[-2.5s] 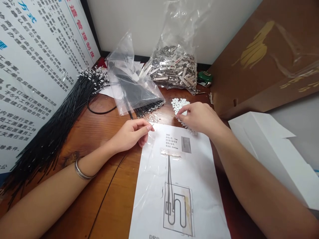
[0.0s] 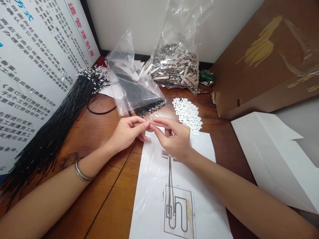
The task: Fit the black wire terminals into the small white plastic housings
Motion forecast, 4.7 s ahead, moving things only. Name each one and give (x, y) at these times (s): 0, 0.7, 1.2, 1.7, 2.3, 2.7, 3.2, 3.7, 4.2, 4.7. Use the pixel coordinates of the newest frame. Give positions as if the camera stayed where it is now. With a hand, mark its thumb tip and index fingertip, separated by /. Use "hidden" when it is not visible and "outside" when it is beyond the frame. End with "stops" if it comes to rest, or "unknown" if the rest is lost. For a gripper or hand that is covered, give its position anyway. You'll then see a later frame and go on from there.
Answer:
thin black wire with metal terminal: (112, 185) (112, 187) (112, 185) (111, 185) (110, 187) (110, 188) (109, 189) (103, 189) (92, 193) (95, 192)
small white plastic housing: (150, 124) (152, 133) stops
left hand: (154, 124)/(150, 127) (156, 131)/(151, 136) (154, 133)/(151, 139) (155, 136)/(152, 140) (154, 136)/(151, 142) (154, 136)/(153, 142) (154, 136)/(152, 142) (153, 138)/(151, 143) stops
right hand: (153, 126)/(151, 122) (152, 132)/(155, 142) (152, 131)/(156, 142) (153, 132)/(157, 143) (154, 132)/(158, 144) (154, 131)/(161, 143) (154, 132)/(162, 142) (153, 134)/(161, 144) stops

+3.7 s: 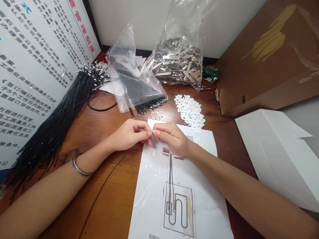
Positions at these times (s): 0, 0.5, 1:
thin black wire with metal terminal: (103, 185) (93, 189) (95, 187)

